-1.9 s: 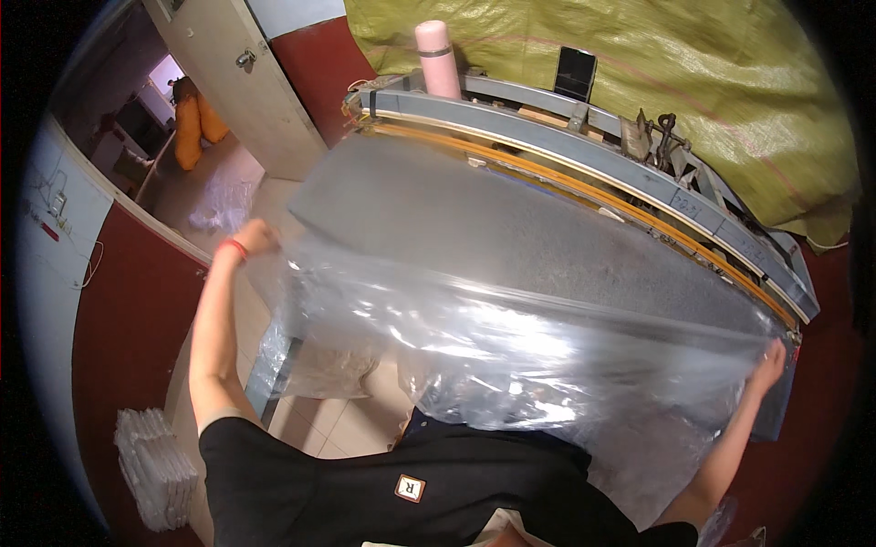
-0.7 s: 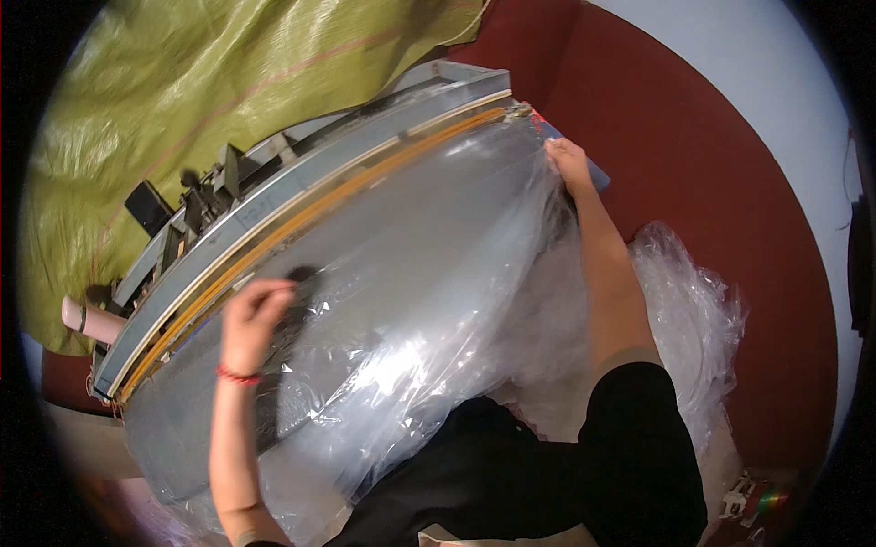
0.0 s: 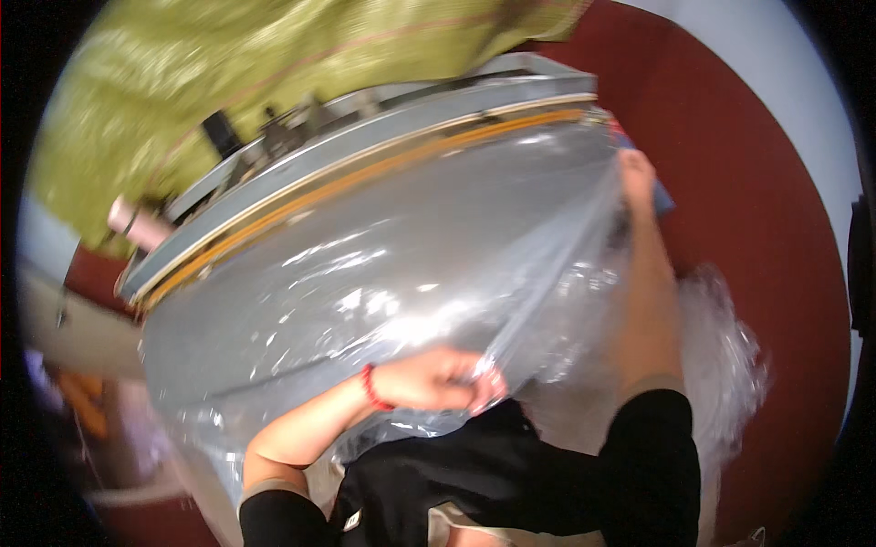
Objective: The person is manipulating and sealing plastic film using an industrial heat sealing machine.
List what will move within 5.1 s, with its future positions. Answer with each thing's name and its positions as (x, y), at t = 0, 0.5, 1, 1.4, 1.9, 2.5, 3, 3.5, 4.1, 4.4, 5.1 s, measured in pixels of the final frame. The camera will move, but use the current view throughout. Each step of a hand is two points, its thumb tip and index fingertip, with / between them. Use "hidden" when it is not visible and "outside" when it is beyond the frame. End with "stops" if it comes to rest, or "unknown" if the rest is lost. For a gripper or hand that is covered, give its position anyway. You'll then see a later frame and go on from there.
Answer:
clear plastic film sheet: (452, 315) (301, 364) (330, 336) (332, 333) (368, 304) (388, 275) (353, 286) (282, 342) (334, 342) (378, 316) (315, 328)
left hand: (477, 392)/(495, 383) (99, 400)/(96, 397) (212, 343)/(200, 321) (219, 299)/(210, 285) (176, 295)/(176, 298) (171, 282)/(177, 291) (181, 282)/(181, 282) (157, 361)/(149, 353) (210, 390)/(230, 394) (192, 346)/(192, 328) (195, 337)/(183, 328)
right hand: (627, 155)/(625, 158) (635, 152)/(633, 155) (646, 155)/(647, 156) (681, 159)/(675, 156) (625, 128)/(622, 136) (574, 115)/(580, 118) (571, 103)/(581, 104) (357, 217)/(366, 217) (586, 197)/(594, 203) stops

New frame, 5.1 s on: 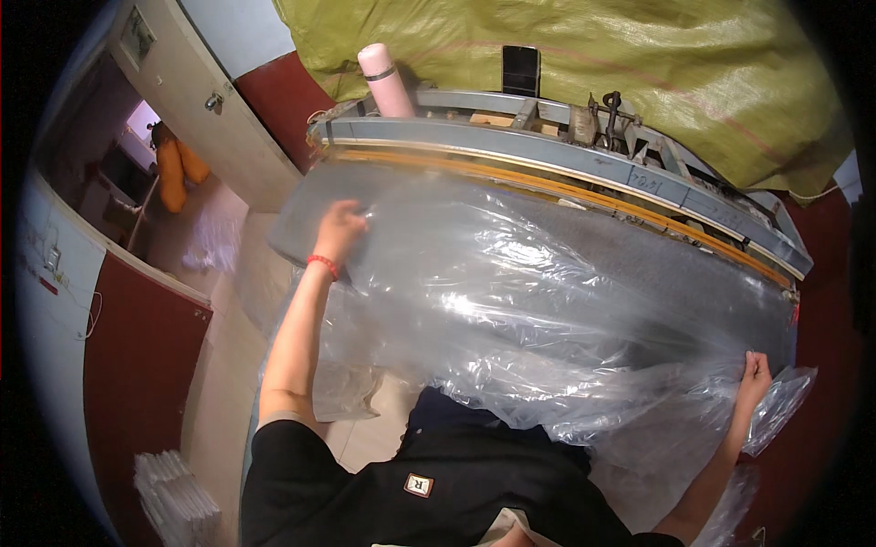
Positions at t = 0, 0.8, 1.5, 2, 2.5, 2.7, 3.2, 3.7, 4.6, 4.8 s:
clear plastic film sheet: (513, 308) (539, 328) (564, 294) (563, 290) (549, 317) (538, 345) (498, 341) (531, 336) (504, 298) (479, 297)
left hand: (363, 222)/(356, 205) (422, 188)/(414, 179) (389, 155)/(389, 159) (369, 157)/(374, 160) (405, 213)/(401, 212) (451, 225)/(449, 227) (545, 301)/(551, 274) (407, 317)/(413, 323) (342, 192)/(327, 179) (317, 170)/(318, 168)
right hand: (752, 352)/(753, 359) (761, 362)/(759, 371) (757, 262)/(757, 268) (766, 268)/(765, 271) (756, 378)/(755, 383) (691, 474)/(694, 475) (546, 239)/(574, 189) (714, 221)/(709, 215) (793, 352)/(797, 357) (795, 350)/(800, 357)

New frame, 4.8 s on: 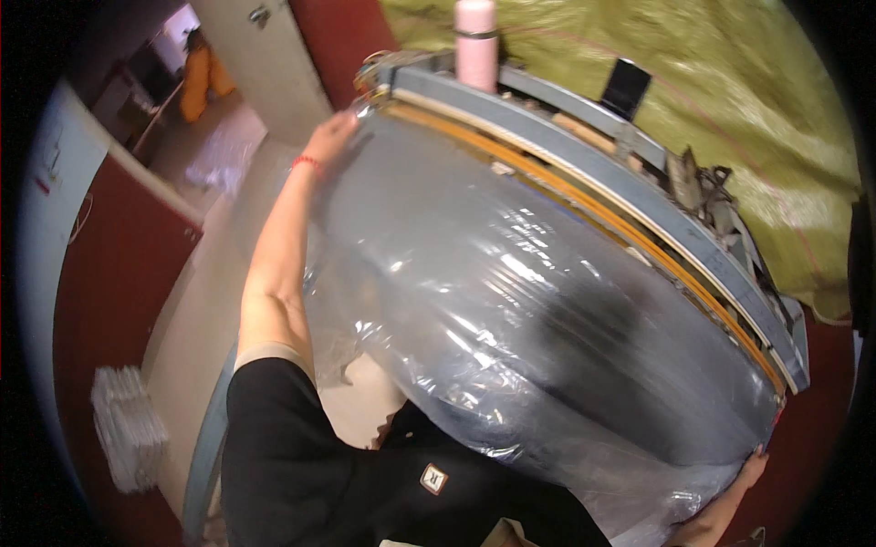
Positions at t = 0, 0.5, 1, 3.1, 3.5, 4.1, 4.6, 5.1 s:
clear plastic film sheet: (506, 315) (461, 305) (453, 312) (527, 371) (620, 417) (650, 434) (651, 435) (659, 432)
left hand: (355, 118)/(356, 115) (265, 262)/(268, 260) (268, 302)/(268, 296) (319, 396)/(332, 381) (674, 366)/(665, 355) (701, 369)/(714, 357) (688, 369)/(700, 352) (596, 342)/(592, 336)
right hand: (764, 444)/(766, 451) (696, 420)/(693, 399) unknown

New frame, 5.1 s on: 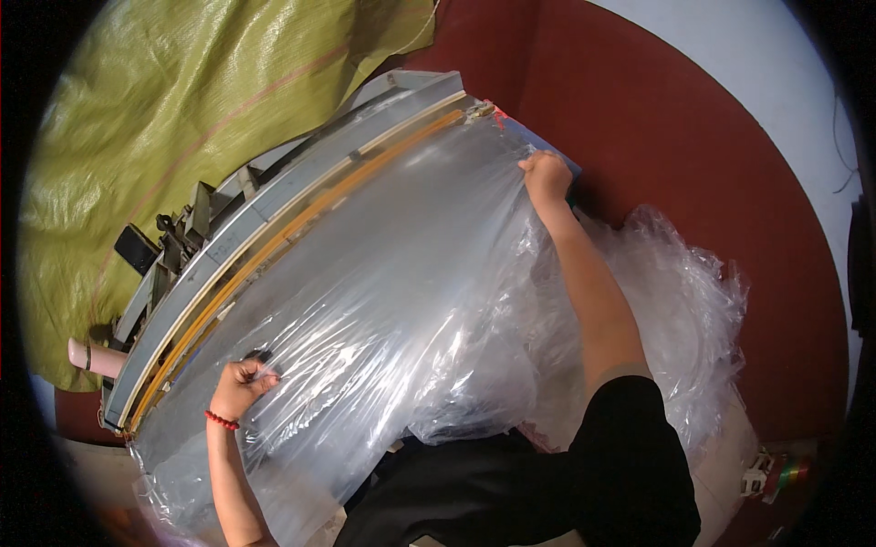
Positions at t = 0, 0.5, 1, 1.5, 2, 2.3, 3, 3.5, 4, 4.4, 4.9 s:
clear plastic film sheet: (404, 321) (367, 343) (291, 398) (290, 407) (339, 375) (336, 377) (316, 386) (304, 365) (291, 354) (288, 362) (243, 429)
left hand: (275, 382)/(272, 382) (219, 436)/(213, 439) (145, 435)/(137, 431) (181, 474)/(167, 468) (212, 394)/(211, 382) (184, 398)/(179, 382) (190, 384)/(184, 381) (146, 401)/(153, 404) (142, 410)/(152, 415) (146, 407)/(148, 407) (135, 470)/(132, 468)
right hand: (523, 162)/(531, 164) (522, 148)/(534, 146) (533, 142)/(544, 143) (535, 140)/(546, 140) (537, 141)/(547, 141) (535, 140)/(545, 142) (581, 123)/(577, 124) (431, 132)/(438, 135) (433, 126)/(442, 126) (441, 123)/(447, 124) (248, 313)/(258, 307)

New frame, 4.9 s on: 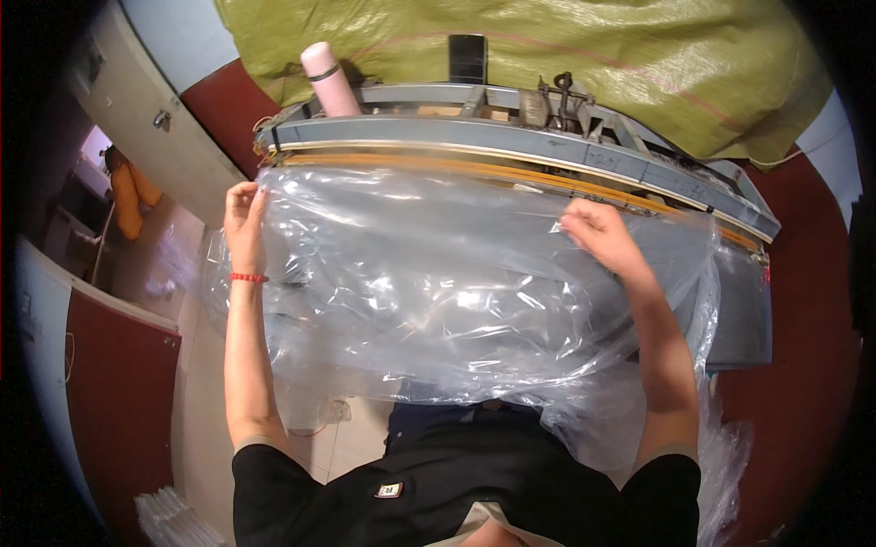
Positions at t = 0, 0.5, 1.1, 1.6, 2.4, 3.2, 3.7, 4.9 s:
clear plastic film sheet: (458, 287) (510, 328) (562, 341) (546, 330) (493, 320) (525, 283) (533, 281) (557, 328)
left hand: (259, 196)/(256, 191) (387, 339)/(393, 281) (555, 283)/(544, 276) (417, 239)/(426, 215) (348, 231)/(345, 216) (315, 157)/(318, 163) (300, 161)/(308, 161) (279, 288)/(283, 284)
right hand: (571, 220)/(575, 222) (742, 294)/(744, 301) (748, 297)/(749, 303) (746, 297)/(748, 302) (750, 298)/(751, 305) (731, 235)/(731, 238) (739, 237)/(739, 241) (743, 224)/(736, 228)

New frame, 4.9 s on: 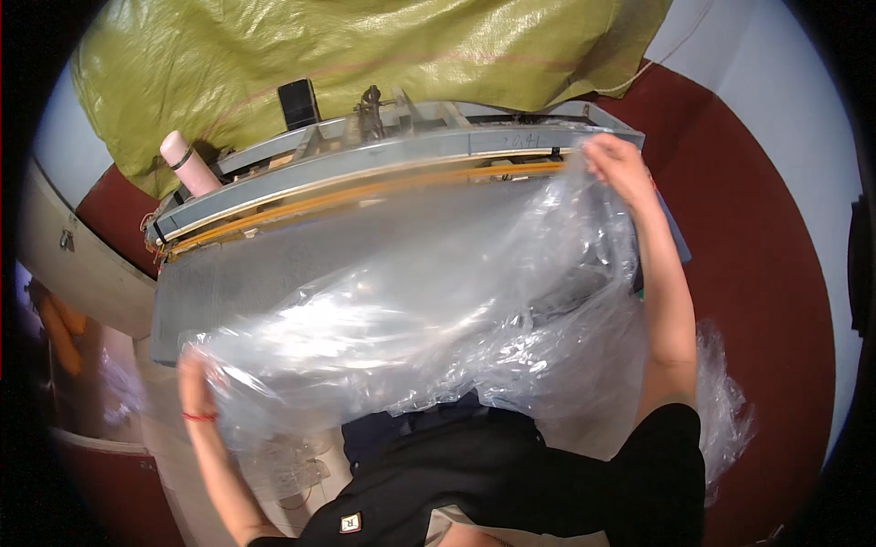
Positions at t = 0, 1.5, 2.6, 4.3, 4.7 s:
clear plastic film sheet: (431, 315) (436, 329) (364, 323) (508, 329) (426, 357)
left hand: (201, 365)/(204, 360) (339, 446)/(361, 446) (154, 269)/(152, 275) (307, 404)/(336, 376) (271, 421)/(255, 389)
right hand: (592, 149)/(588, 156) (664, 218)/(661, 217) (672, 207)/(678, 212) (660, 213)/(664, 217) (666, 214)/(670, 218)

